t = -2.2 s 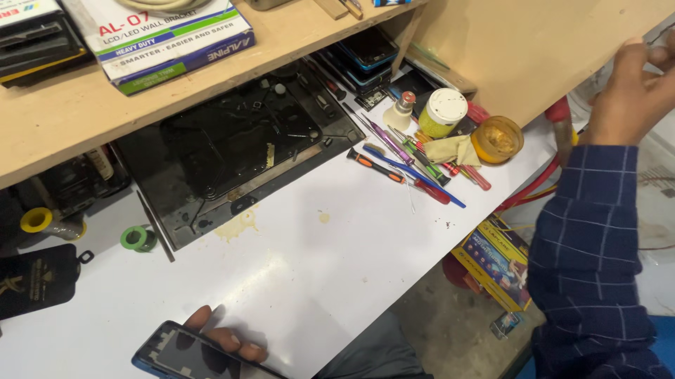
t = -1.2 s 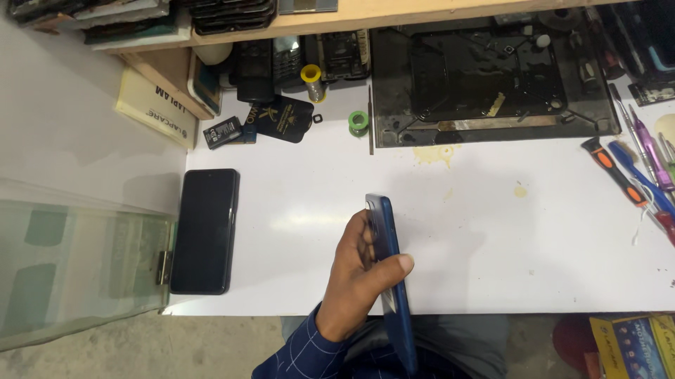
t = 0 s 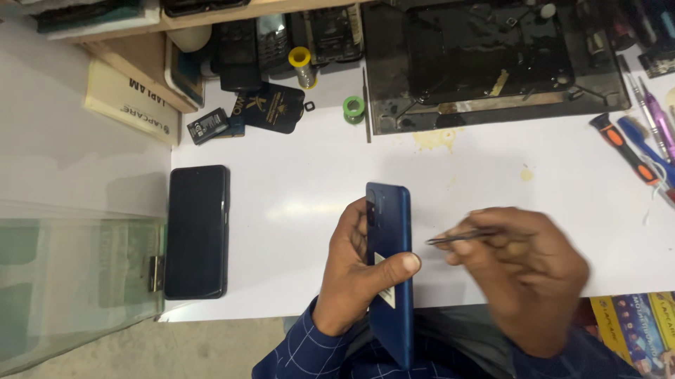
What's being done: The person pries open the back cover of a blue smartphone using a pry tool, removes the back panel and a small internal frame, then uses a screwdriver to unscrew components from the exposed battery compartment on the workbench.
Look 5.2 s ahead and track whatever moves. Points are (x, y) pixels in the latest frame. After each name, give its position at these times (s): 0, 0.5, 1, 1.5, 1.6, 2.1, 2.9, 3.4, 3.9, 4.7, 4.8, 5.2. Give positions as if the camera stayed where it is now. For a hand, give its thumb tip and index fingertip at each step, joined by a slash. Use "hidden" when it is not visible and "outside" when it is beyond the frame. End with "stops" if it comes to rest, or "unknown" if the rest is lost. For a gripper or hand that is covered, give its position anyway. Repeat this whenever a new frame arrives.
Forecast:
blue Redmi smartphone: (390, 274) (390, 269) (386, 272) (386, 273) (386, 274) (392, 276) (389, 270) (394, 281) (401, 270) (364, 211) stops
SIM ejector pin with black cord: (459, 238) (423, 234) (413, 231) (406, 234) (405, 234) (503, 223) (578, 177) stops
black SIM card tray: hidden hidden hidden hidden hidden hidden hidden (454, 230) (440, 247) (420, 271) (416, 272) (423, 271)
left hand: (416, 260)/(388, 200) (417, 261)/(386, 199) (413, 263)/(381, 200) (417, 266)/(382, 202) (418, 266)/(382, 201) (389, 233)/(386, 209) (383, 244)/(375, 221) (387, 252)/(379, 231) (390, 262)/(378, 238) (362, 250)/(363, 224) (371, 252)/(364, 229) (377, 253)/(363, 230)
right hand: (473, 239)/(482, 217) (446, 238)/(457, 223) (437, 244)/(450, 226) (429, 242)/(438, 230) (429, 242)/(438, 231) (531, 225)/(541, 208) (451, 236)/(441, 228) (461, 238)/(452, 245) (430, 286)/(430, 269) (432, 266)/(418, 263) (426, 270)/(416, 270) (442, 257)/(434, 271)

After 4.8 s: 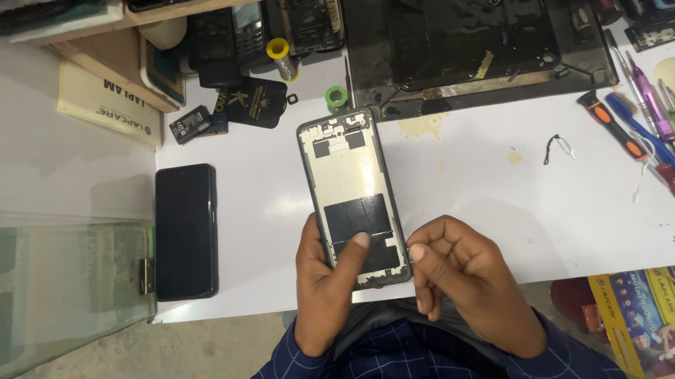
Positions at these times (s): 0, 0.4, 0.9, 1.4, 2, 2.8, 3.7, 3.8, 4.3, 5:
blue Redmi smartphone: (354, 198) (350, 197) (331, 200) (337, 200) (363, 196) (374, 222) (435, 213) (461, 205) (445, 263) (443, 269)
black SIM card tray: (409, 254) (416, 253) (552, 179) (567, 178) (571, 172) stops
left hand: (363, 237)/(356, 215) (369, 238)/(355, 216) (351, 238)/(338, 218) (352, 237)/(341, 222) (352, 228)/(360, 206) (367, 214)/(341, 177) (378, 255)/(354, 194) (356, 253)/(352, 191) (413, 240)/(394, 166) (411, 240)/(392, 177)
right hand: (419, 252)/(410, 253) (435, 238)/(428, 253) (572, 177)/(568, 175) (574, 149)/(586, 149) (474, 234)/(460, 208) (411, 271)/(421, 238) (456, 228)/(438, 178) (473, 221)/(451, 171) (446, 261)/(415, 224) (449, 269)/(416, 231)

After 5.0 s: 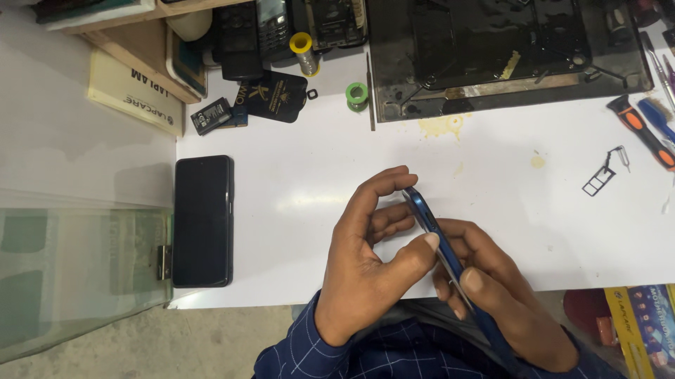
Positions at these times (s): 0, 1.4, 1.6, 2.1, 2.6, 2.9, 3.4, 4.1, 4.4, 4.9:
blue Redmi smartphone: (459, 274) (452, 256) (451, 255) (440, 257) (441, 253) (442, 254) (439, 256) (430, 256) (430, 258) (431, 264)
left hand: (428, 243)/(410, 177) (396, 240)/(412, 198) (394, 234)/(410, 201) (376, 232)/(397, 211) (384, 244)/(399, 205) (382, 237)/(399, 206) (378, 232)/(395, 205) (380, 238)/(393, 202) (385, 237)/(395, 205) (367, 236)/(387, 216)
right hand: (465, 274)/(431, 233) (433, 305)/(472, 223) (429, 308)/(475, 228) (428, 312)/(464, 225) (428, 307)/(465, 227) (427, 308)/(470, 227) (422, 307)/(462, 229) (415, 303)/(459, 233) (411, 303)/(457, 233) (414, 314)/(463, 238)

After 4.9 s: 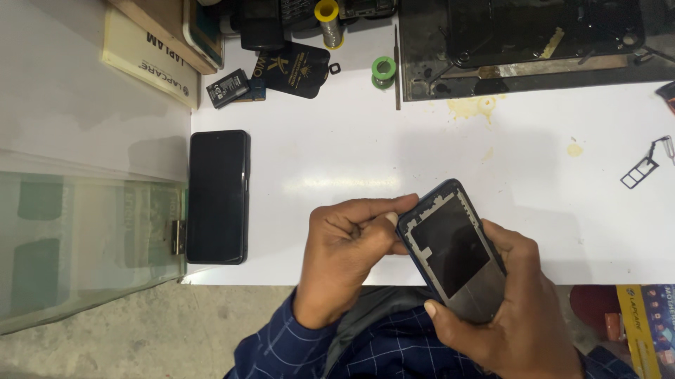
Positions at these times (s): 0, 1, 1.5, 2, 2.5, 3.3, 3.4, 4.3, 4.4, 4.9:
blue Redmi smartphone: (456, 253) (468, 255) (497, 208) (482, 253) (501, 220) (486, 206) (485, 208) (491, 236) (483, 242) (457, 258)
left hand: (392, 221)/(413, 201) (395, 210)/(421, 191) (391, 211)/(408, 183) (415, 252)/(435, 247) (415, 248)/(439, 209) (397, 222)/(414, 190) (395, 220)/(412, 193) (404, 266)/(423, 261) (408, 269)/(425, 266) (417, 243)/(435, 234)
right hand: (434, 303)/(489, 228) (476, 317)/(469, 208) (582, 166)/(564, 158) (537, 174)/(524, 166) (544, 139)/(521, 139) (556, 145)/(539, 142) (553, 149)/(536, 145) (525, 159)/(510, 154) (519, 162)/(504, 157) (479, 172)/(467, 164)

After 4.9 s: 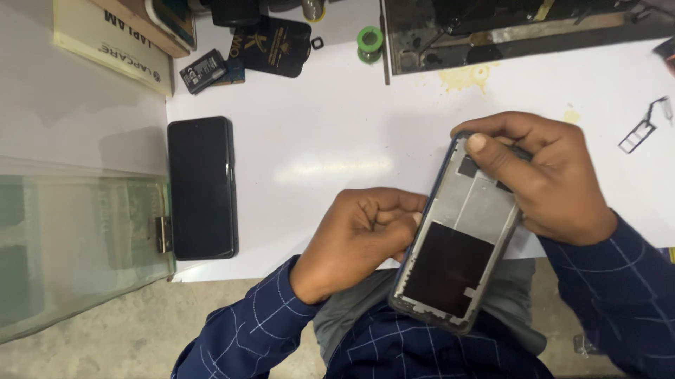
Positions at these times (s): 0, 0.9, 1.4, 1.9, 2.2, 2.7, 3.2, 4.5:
blue Redmi smartphone: (458, 234) (479, 149) (479, 121) (470, 141) (453, 111) (473, 102) (465, 140) (451, 159)
left hand: (416, 222)/(434, 211) (435, 165)/(418, 74) (435, 124)/(425, 15) (403, 73)/(414, 44) (389, 62)/(397, 38) (404, 97)/(408, 76) (402, 127)/(436, 60) (434, 105)/(425, 63)
right hand: (477, 143)/(463, 137) (495, 140)/(470, 124) (501, 105)/(471, 96) (487, 123)/(464, 111) (445, 148)/(486, 80) (463, 168)/(501, 53) (457, 195)/(471, 94) (468, 173)/(445, 124)

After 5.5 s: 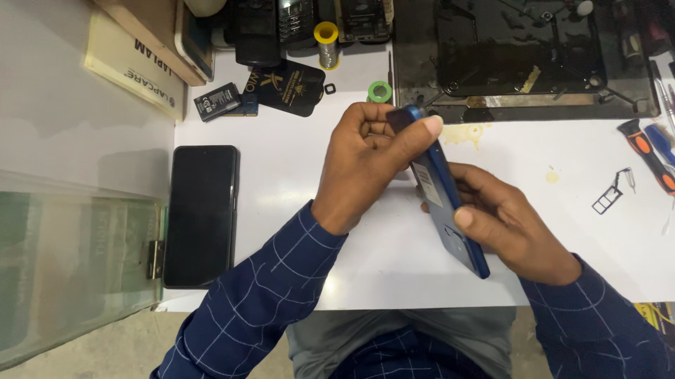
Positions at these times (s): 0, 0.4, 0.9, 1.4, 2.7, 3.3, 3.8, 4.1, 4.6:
blue Redmi smartphone: (441, 192) (473, 187) (408, 185) (408, 192) (376, 160) (379, 162) (383, 165) (383, 168) (371, 158)
left hand: (427, 127)/(402, 117) (373, 94)/(445, 112) (355, 96)/(439, 116) (383, 98)/(442, 134) (314, 80)/(397, 94) (314, 90)/(398, 105) (323, 93)/(405, 113) (320, 94)/(389, 117) (301, 89)/(391, 100)
right hand: (467, 209)/(436, 176) (528, 173)/(446, 176) (451, 183)/(417, 192) (448, 109)/(447, 117) (417, 149)/(421, 146) (375, 207)/(412, 166) (385, 189)/(412, 160) (384, 191)/(413, 165) (387, 199)/(415, 179)

